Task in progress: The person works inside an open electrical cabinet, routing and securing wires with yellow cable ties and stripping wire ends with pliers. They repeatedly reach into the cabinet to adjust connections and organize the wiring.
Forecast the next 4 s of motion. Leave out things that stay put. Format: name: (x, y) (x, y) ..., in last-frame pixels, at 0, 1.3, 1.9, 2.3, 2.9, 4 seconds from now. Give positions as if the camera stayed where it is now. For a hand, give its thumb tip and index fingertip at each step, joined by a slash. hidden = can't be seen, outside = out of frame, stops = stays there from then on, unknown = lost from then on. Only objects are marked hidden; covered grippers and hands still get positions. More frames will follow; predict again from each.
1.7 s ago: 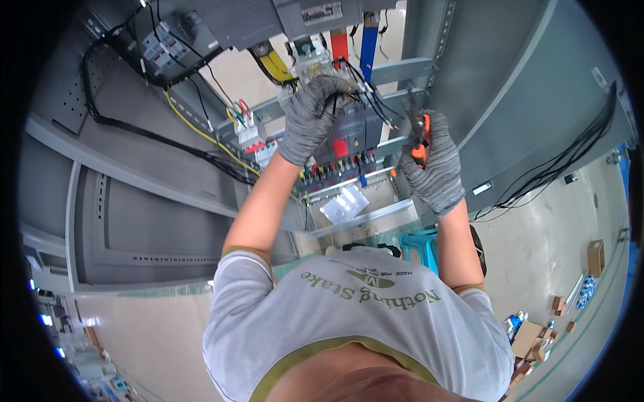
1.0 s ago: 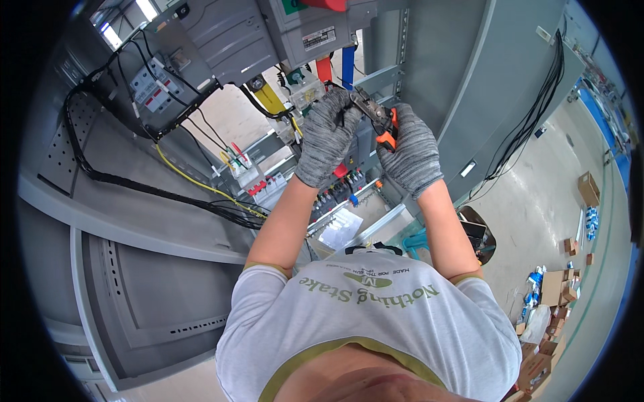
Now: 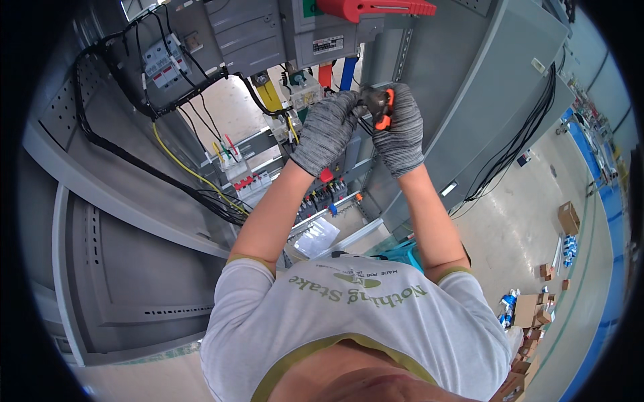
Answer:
orange-handled wire stripper: (381, 108) (400, 104) (386, 126) (371, 129) (371, 129) (395, 132)
bunch of short black wires: (359, 113) (366, 126) (363, 119) (347, 112) (346, 109) (364, 123)
left hand: (363, 113)/(358, 105) (359, 126)/(365, 118) (356, 109)/(356, 107) stops
right hand: (372, 106)/(385, 88) (375, 121)/(383, 112) (383, 140)/(396, 122) (373, 145)/(386, 125) (372, 146)/(385, 126) (389, 149)/(404, 131)

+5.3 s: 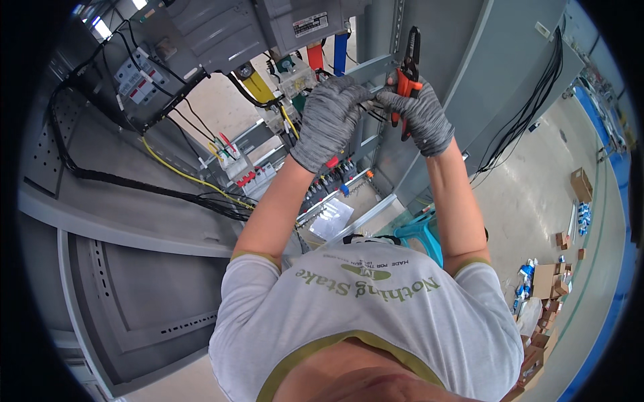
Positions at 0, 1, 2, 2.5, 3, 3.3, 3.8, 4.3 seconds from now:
orange-handled wire stripper: (408, 77) (398, 84) (384, 110) (380, 108) (388, 121) (425, 117) (393, 105) (383, 104)
bunch of short black wires: (368, 106) (366, 105) (358, 101) (354, 98) (362, 98) (370, 107) (368, 105) (364, 103)
left hand: (360, 103)/(364, 95) (362, 101)/(365, 93) (354, 96)/(353, 90) (357, 98)/(356, 90) (359, 98)/(364, 95) (358, 103)/(365, 96) (361, 90)/(365, 82) (358, 91)/(359, 86)
right hand: (380, 94)/(389, 81) (377, 100)/(385, 69) (390, 128)/(396, 104) (386, 126)/(396, 101) (381, 140)/(376, 132) (412, 135)/(411, 115) (396, 122)/(405, 97) (386, 122)/(396, 96)

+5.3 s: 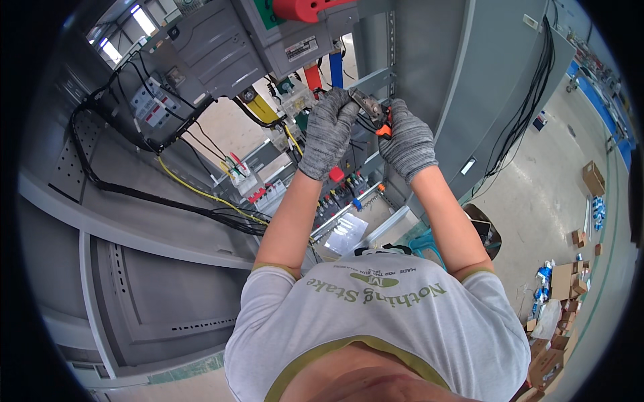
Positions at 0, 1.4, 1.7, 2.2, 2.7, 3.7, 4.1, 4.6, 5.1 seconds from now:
orange-handled wire stripper: (378, 117) (396, 134) (352, 118) (341, 113) (342, 115) (358, 132) (386, 129) (355, 121) (352, 117)
bunch of short black wires: (360, 118) (329, 107) stops
short yellow wire: (293, 140) (313, 155) (301, 116) (318, 104) (320, 107) (319, 116) (314, 182) stops
left hand: (354, 105)/(354, 102) (309, 156)/(313, 147) (311, 114)/(300, 112) (315, 113)/(313, 105) (313, 111)/(315, 101) (319, 115)/(323, 106) (317, 124)/(310, 113) (305, 118)/(302, 112) (316, 111)/(311, 106)
right hand: (385, 134)/(392, 114) (381, 151)/(381, 122) (356, 132)/(360, 110) (352, 129)/(356, 104) (351, 129)/(359, 104) (349, 148)/(345, 136) (371, 153)/(368, 129) (358, 140)/(364, 114) (359, 136)/(366, 110)

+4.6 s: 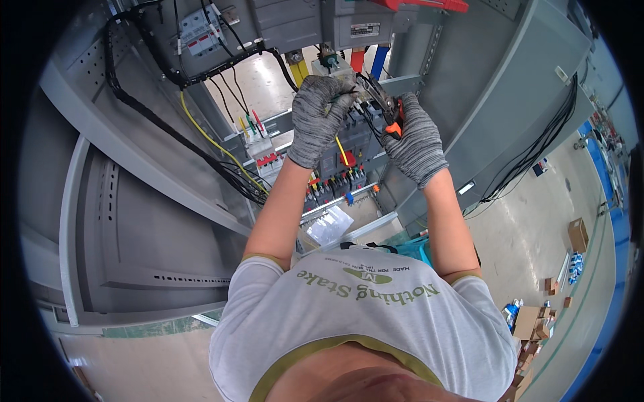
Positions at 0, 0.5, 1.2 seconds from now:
orange-handled wire stripper: (389, 112) (387, 107) (377, 108)

